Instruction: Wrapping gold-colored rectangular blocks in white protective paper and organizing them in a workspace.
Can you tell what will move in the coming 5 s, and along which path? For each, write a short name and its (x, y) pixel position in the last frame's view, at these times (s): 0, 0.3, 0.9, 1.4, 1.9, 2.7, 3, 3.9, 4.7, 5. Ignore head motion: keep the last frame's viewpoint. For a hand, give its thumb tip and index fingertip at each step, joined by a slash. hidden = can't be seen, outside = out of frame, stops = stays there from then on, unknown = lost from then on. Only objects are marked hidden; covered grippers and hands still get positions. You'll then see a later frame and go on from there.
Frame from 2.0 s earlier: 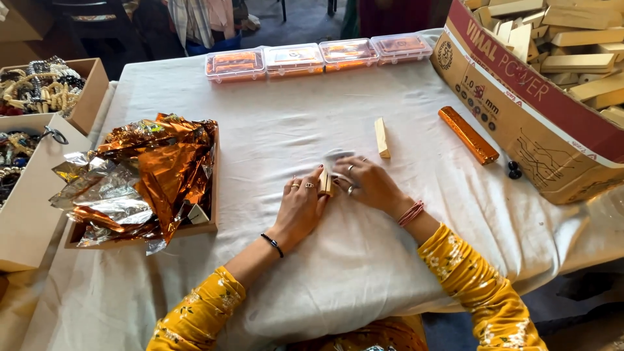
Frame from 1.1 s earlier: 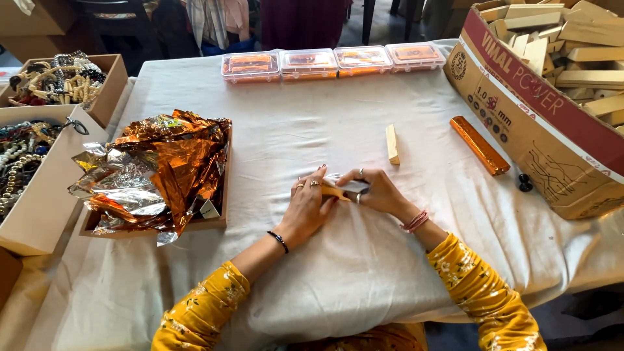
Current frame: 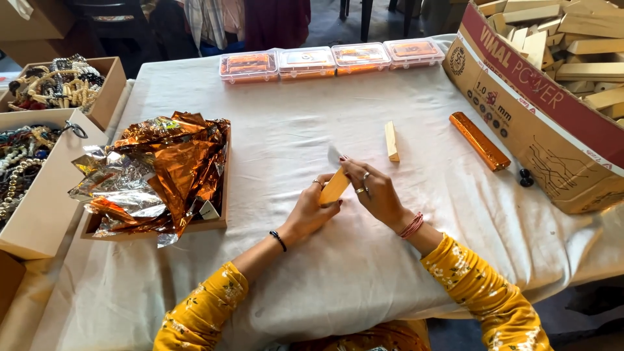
folded white paper: (340, 160) (337, 165) (337, 167) (332, 169) (338, 169) (339, 171) (337, 170) (318, 179) (337, 163) (347, 163)
left hand: (341, 202)/(337, 178) (341, 204)/(339, 181) (343, 206)/(339, 187) (344, 203)/(338, 186) (345, 203)/(338, 189) (345, 206)/(337, 193) (345, 205)/(337, 191) (340, 206)/(338, 185) (339, 194)/(333, 177) (339, 192)/(334, 172)
right hand: (349, 174)/(345, 155) (347, 176)/(344, 158) (342, 182)/(342, 164) (342, 181)/(343, 166) (343, 181)/(342, 167) (338, 187)/(341, 165) (338, 185)/(342, 166) (338, 198)/(327, 188) (348, 187)/(343, 176) (357, 175)/(353, 169)

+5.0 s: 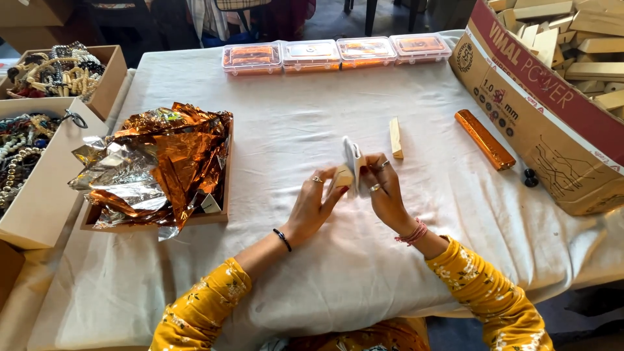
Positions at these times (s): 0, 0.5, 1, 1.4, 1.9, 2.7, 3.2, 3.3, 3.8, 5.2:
small pale wooden block: (341, 179) (340, 187) (345, 184) (340, 173) (335, 181) (333, 184) (331, 179) (328, 177) (344, 164) (339, 142)
folded white paper: (352, 160) (338, 169) (346, 161) (330, 174) (338, 167) (336, 175) (334, 164) (330, 163) (329, 171) (344, 122)
left hand: (343, 189)/(339, 168) (344, 203)/(337, 188) (344, 201)/(340, 176) (347, 198)/(343, 188) (342, 189)/(335, 173) (339, 194)/(326, 160) (331, 190)/(315, 156) (330, 187)/(313, 152) (336, 190)/(318, 150) (340, 155)/(326, 116)
right hand: (362, 172)/(357, 165) (350, 177)/(350, 161) (355, 169)/(354, 151) (343, 180)/(338, 157) (352, 176)/(347, 162) (351, 185)/(345, 175) (347, 177)/(340, 161) (346, 175)/(339, 160) (351, 180)/(343, 166) (360, 138)/(355, 118)

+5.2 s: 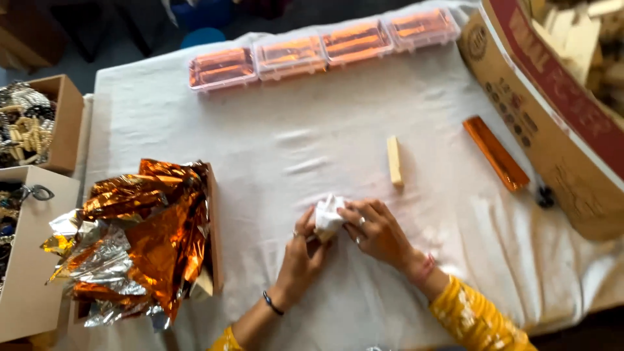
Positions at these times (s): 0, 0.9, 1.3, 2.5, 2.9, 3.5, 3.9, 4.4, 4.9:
small pale wooden block: (327, 230) (329, 178) (327, 178) (326, 184) (324, 187) (322, 189) (327, 185) (324, 187) (323, 188)
folded white paper: (330, 213) (315, 179) (313, 189) (345, 171) (337, 171) (332, 170) (344, 169) (337, 167) (330, 171)
left hand: (328, 242)/(311, 205) (319, 191)/(310, 188) (321, 197)/(311, 190) (324, 196)/(315, 186) stops
right hand: (347, 226)/(340, 211) (327, 188)/(323, 182) (323, 190)/(320, 184) (344, 182)/(342, 171) (343, 179)/(339, 171) (339, 181)/(334, 172) (349, 176)/(345, 168) (342, 180)/(338, 171) (338, 183)/(333, 175)

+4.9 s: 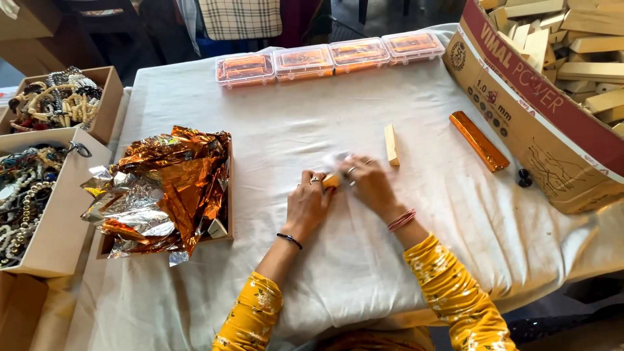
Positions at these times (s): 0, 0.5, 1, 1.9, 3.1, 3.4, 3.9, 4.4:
folded white paper: (338, 163) (332, 166) (335, 198) (338, 165) (345, 165) (333, 168) (338, 166) (337, 163)
left hand: (332, 189)/(323, 177) (333, 189)/(322, 177) (332, 181)/(326, 165) (334, 194)/(330, 178) (332, 194)/(326, 180) (329, 190)/(323, 178) (327, 179)/(319, 166) (327, 179)/(324, 161)
right hand: (346, 175)/(341, 167) (344, 177)/(339, 168) (338, 185)/(336, 178) (340, 178)/(334, 172) (342, 178)/(341, 173) (334, 188)/(331, 180) (340, 180)/(336, 169) (341, 181)/(337, 171)

